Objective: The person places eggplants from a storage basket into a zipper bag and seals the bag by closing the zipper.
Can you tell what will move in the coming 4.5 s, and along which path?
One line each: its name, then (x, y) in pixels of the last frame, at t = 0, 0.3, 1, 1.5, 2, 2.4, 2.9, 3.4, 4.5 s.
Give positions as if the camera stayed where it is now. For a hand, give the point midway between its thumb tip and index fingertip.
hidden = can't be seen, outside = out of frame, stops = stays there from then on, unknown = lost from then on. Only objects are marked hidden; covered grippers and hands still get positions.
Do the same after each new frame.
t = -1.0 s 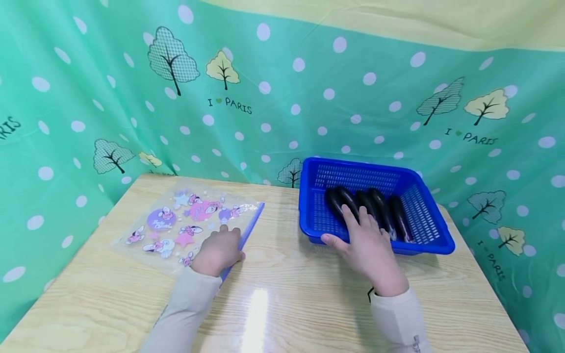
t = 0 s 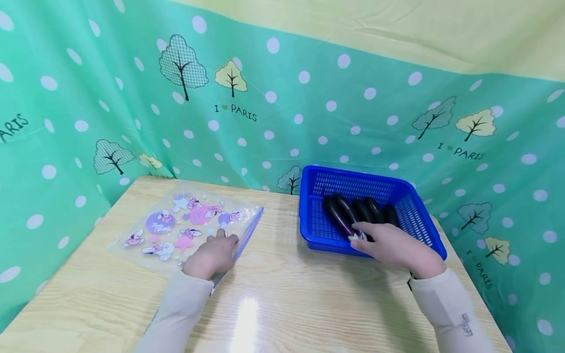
clear zipper bag with cartoon print: (189, 229) (189, 230) (188, 228) (189, 227) (189, 227) (187, 228) (186, 227) (184, 224) (177, 233)
dark purple eggplant: (338, 218) (338, 218) (333, 217) (328, 206) (327, 194) (327, 198) (332, 189) (298, 218) (236, 222)
left hand: (229, 252) (229, 253) (228, 255) (228, 254) (227, 250) (224, 247) (224, 246) (220, 248) (220, 237)
right hand: (349, 235) (341, 224) (344, 243) (342, 216) (333, 194) (324, 198) (333, 190) (300, 221) (242, 230)

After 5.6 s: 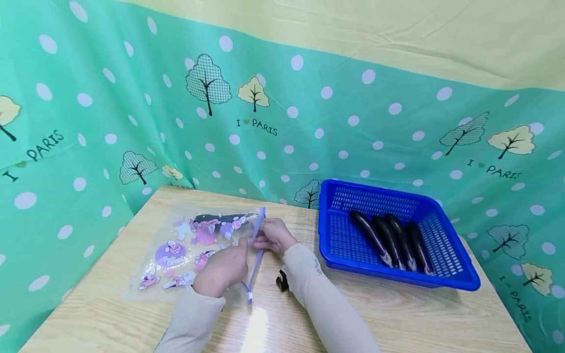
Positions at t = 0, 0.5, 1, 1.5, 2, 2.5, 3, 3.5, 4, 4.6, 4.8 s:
clear zipper bag with cartoon print: (199, 253) (204, 242) (209, 238) stops
dark purple eggplant: (222, 221) (233, 214) (240, 213) stops
dark purple eggplant: (372, 236) (372, 236) (372, 236) (372, 236) (372, 235) (362, 222) (359, 214) (356, 210) (349, 219) (276, 261) (271, 257)
left hand: (238, 249) (247, 259) (247, 268) (244, 272) (241, 266) (234, 268) (227, 256) stops
right hand: (247, 226) (251, 237) (257, 259) (345, 225) (376, 255) (370, 229) (353, 208) (358, 206) (350, 220) (279, 261) (273, 260)

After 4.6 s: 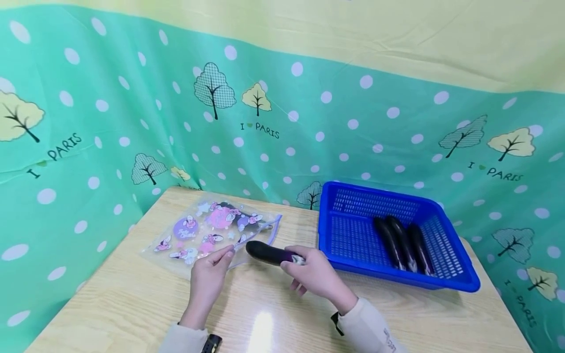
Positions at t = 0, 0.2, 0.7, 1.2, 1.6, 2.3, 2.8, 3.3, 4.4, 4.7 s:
dark purple eggplant: (274, 255) (269, 252) (256, 242) (247, 228) (241, 223) (229, 225) stops
dark purple eggplant: (388, 241) (388, 241) (388, 241) (388, 241) (388, 241) (388, 241) (388, 241) (389, 234) (359, 219) (351, 210)
right hand: (279, 258) (273, 257) (261, 246) (251, 237) (252, 235) (256, 238) (262, 232) (379, 235) (368, 222) (357, 207)

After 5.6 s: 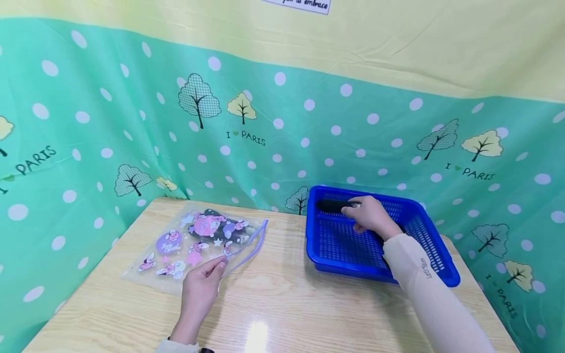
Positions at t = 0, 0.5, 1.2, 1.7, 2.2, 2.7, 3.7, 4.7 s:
dark purple eggplant: (339, 207) (331, 208) (263, 258) (246, 257) (233, 247) (223, 242) (218, 242) (218, 242)
right hand: (345, 206) (336, 212) (266, 262) (248, 262) (236, 252) (226, 252) (260, 244) (387, 246)

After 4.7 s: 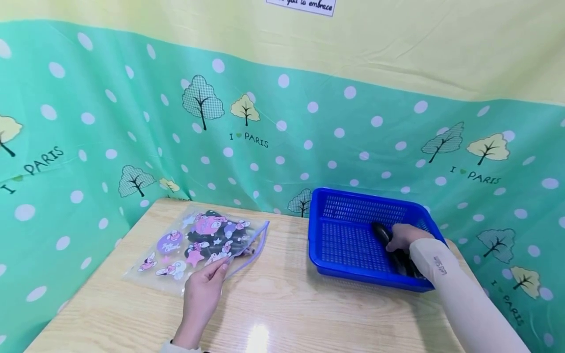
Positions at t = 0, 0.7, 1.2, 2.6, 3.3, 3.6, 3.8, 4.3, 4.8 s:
dark purple eggplant: (389, 245) (363, 243) (339, 232) (339, 217) (335, 218) (336, 217) (336, 216) (339, 210) (345, 206)
right hand: (390, 250) (377, 259) (351, 244) (348, 216) (336, 222) (339, 214) (340, 214) (345, 207) (351, 204)

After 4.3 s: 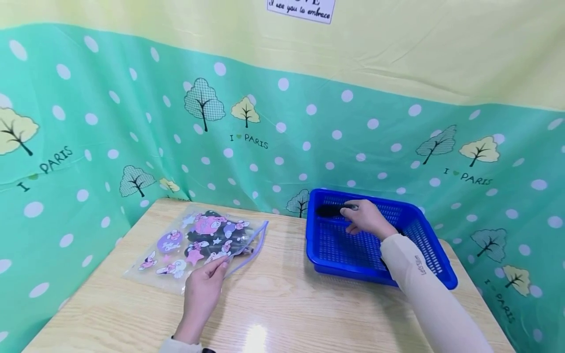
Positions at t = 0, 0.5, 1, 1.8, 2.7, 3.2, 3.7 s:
dark purple eggplant: (336, 210) (342, 205) (332, 220) (300, 242) (254, 265) (240, 261) (218, 260)
right hand: (342, 207) (348, 204) (338, 220) (303, 244) (257, 267) (244, 263) (232, 265)

